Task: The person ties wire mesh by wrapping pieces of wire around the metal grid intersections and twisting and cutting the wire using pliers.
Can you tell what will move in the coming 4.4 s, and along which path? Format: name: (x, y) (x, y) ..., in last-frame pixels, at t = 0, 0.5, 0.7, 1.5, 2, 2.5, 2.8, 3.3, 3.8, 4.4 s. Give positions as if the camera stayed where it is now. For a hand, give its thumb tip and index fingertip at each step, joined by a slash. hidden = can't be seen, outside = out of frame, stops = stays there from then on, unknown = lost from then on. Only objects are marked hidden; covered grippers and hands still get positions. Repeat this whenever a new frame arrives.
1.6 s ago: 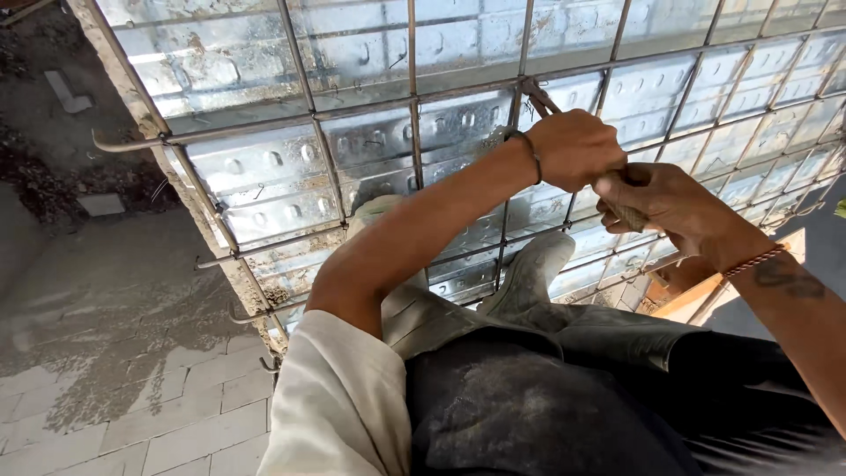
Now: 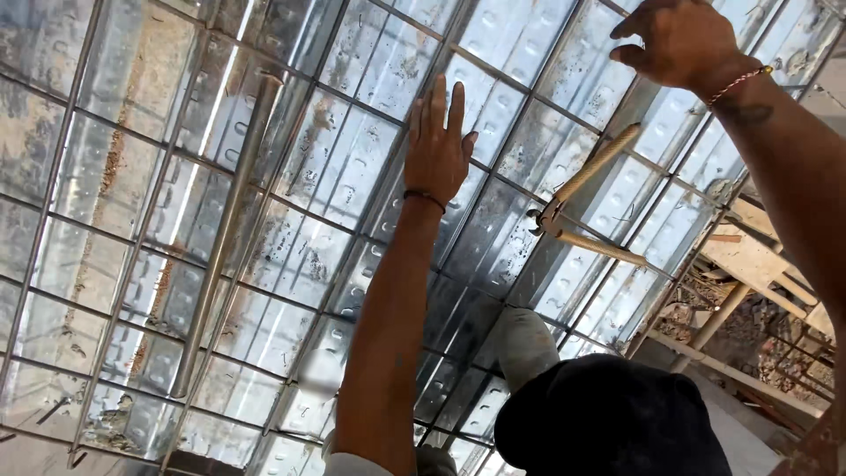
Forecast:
looped bundle of tie wire: hidden hidden hidden (603, 118) (604, 129) (600, 128) (528, 138) stops
thin strand of tie wire: hidden hidden hidden hidden hidden (342, 173) (263, 193) (76, 295) (187, 281) (499, 203)
left hand: (468, 137)/(452, 85) (479, 139)/(466, 98) (485, 145)/(472, 104) (458, 151)/(452, 149) (472, 164)/(467, 172) (218, 180)/(223, 195) (85, 212)/(97, 225) outside outside/(29, 305) (482, 222)/(480, 203)

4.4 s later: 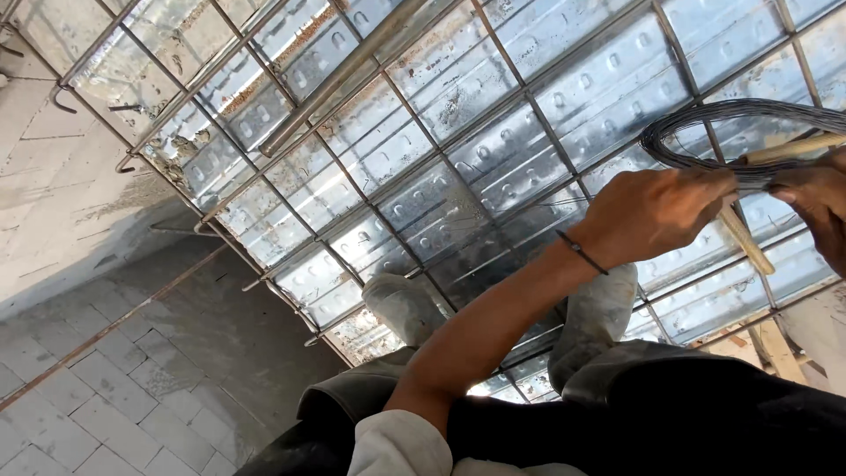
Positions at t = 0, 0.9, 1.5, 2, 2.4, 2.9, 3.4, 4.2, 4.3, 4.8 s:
thin strand of tie wire: (751, 188) (740, 145) (708, 210) (612, 84) (622, 86) (630, 89) (619, 123) (550, 121) (546, 113) (559, 129)
left hand: (728, 204)/(728, 178) (724, 158)/(730, 167) (697, 119)/(746, 89) (588, 74)/(606, 65) unknown
right hand: (777, 199)/(770, 185) (768, 136)/(842, 49) (733, 112)/(736, 133) (642, 102)/(615, 99) (674, 74)/(660, 80) (663, 102)/(658, 105) (609, 115)/(593, 122) (555, 134)/(555, 132) (554, 111)/(563, 104) (569, 142)/(586, 157)

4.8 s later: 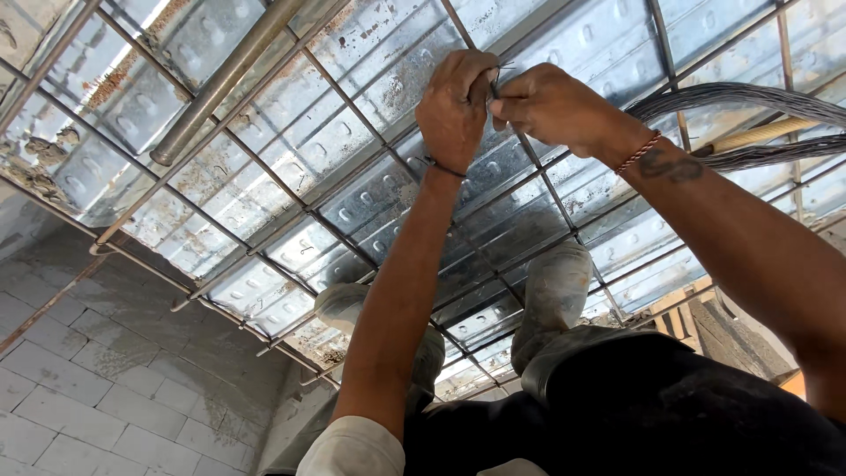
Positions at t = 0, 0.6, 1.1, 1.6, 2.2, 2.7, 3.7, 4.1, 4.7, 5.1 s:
pliers with yellow handles: (748, 138) (699, 158) (763, 187) (677, 139) (758, 134) (573, 47) (642, 65) (622, 105) (631, 84) (624, 97)
thin strand of tie wire: (497, 90) (487, 32) hidden hidden hidden (533, 78) (582, 103) (596, 76) outside (675, 50)
left hand: (490, 67)/(489, 55) (484, 52)/(470, 57) (508, 123)/(498, 93) (561, 154)/(579, 181) (541, 69)/(549, 60) (554, 75)/(585, 81) (586, 152)/(582, 132) (588, 123)/(592, 91) (616, 88)/(635, 39) (629, 95)/(620, 54)
right hand: (507, 105)/(525, 122) (654, 211)/(684, 189) (772, 186)/(792, 183) (722, 188)/(716, 180) (703, 183)/(717, 162) (746, 26)/outside (642, 97)/(664, 34) (599, 139)/(601, 117) (650, 117)/(655, 72) (612, 123)/(650, 125)

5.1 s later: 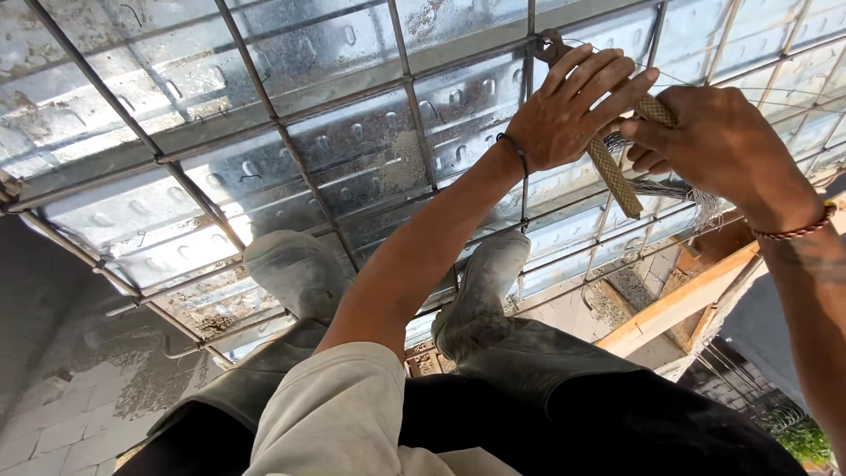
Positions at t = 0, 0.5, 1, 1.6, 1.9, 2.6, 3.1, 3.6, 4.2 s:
pliers with yellow handles: (613, 119) (611, 125) (620, 125) (596, 156) (605, 162) (692, 202) (663, 159) stops
thin strand of tie wire: (701, 87) hidden hidden (585, 111) (614, 109) outside outside (657, 5) (612, 13)
left hand: (627, 117)/(651, 74) (608, 126)/(639, 96) (633, 124)/(655, 106) (556, 136)/(569, 64) (599, 99)/(597, 93) outside outside outside (570, 14)/(569, 11)
right hand: (629, 131)/(645, 146) (625, 157)/(651, 138) (634, 159)/(618, 181) (591, 232)/(585, 173) (620, 241)/(608, 177) (800, 231)/(841, 192) outside (656, 13)/(645, 12) (608, 31)/(599, 26)

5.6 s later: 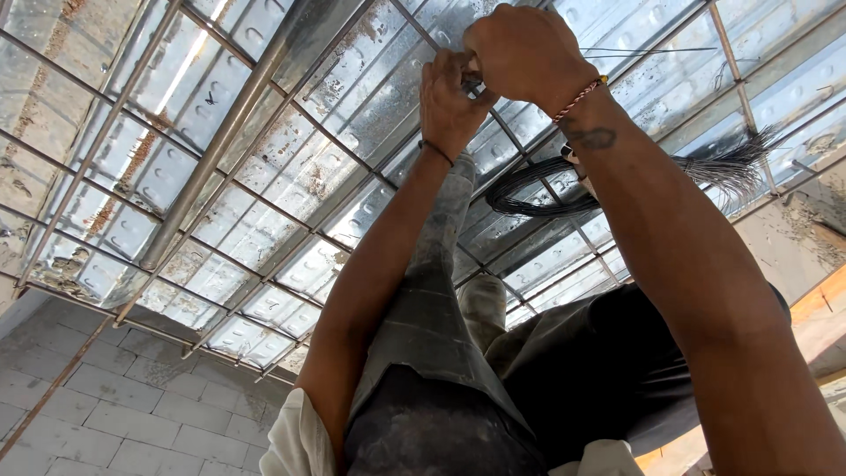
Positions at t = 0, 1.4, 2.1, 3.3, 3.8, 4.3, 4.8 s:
pliers with yellow handles: (582, 169) hidden (646, 154) (501, 128) (491, 131) (472, 168) (495, 155)
thin strand of tie wire: (582, 53) (485, 121) (520, 114) (448, 131) (449, 136) hidden hidden
left hand: (495, 85)/(476, 59) (409, 122)/(413, 113) (445, 164)/(434, 112) (470, 175)/(473, 150) (473, 178)/(475, 157) (453, 186)/(444, 167) (503, 149)/(506, 82)
right hand: (475, 68)/(487, 58) (481, 130)/(478, 150) (632, 130)/(680, 102) (528, 167)/(523, 125) (517, 154)/(519, 113) (484, 177)/(493, 137) (529, 166)/(514, 126)

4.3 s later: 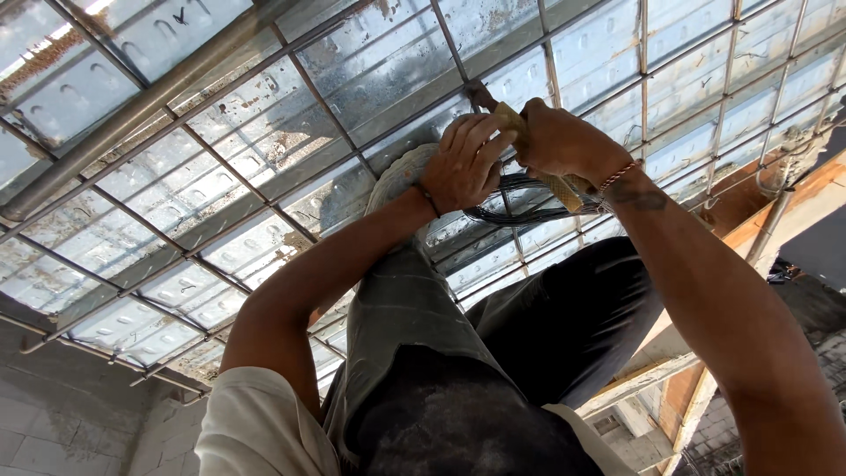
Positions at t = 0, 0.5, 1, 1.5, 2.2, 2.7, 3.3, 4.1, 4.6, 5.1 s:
pliers with yellow handles: (531, 143) (548, 137) (526, 156) (538, 148) (527, 148) (591, 151) (595, 192) (707, 167) stops
thin strand of tie wire: hidden hidden hidden hidden hidden (565, 104) (527, 94) (652, 119) (643, 78) (586, 99)
left hand: (506, 156)/(519, 130) (535, 142)/(572, 80) (539, 146)/(565, 113) (495, 224)/(542, 129) (536, 157)/(545, 145) (534, 148)/(527, 124) (496, 86)/(485, 96) (499, 194)/(512, 179) (498, 170)/(500, 166) (553, 74)/(558, 66)
right hand: (521, 159)/(534, 127) (585, 153)/(588, 114) (535, 193)/(553, 179) (556, 190)/(568, 162) (534, 165)/(530, 183) (551, 199)/(540, 193) (605, 225)/(591, 188) (680, 120)/(690, 105) (697, 97)/(679, 106) (625, 138)/(619, 127)

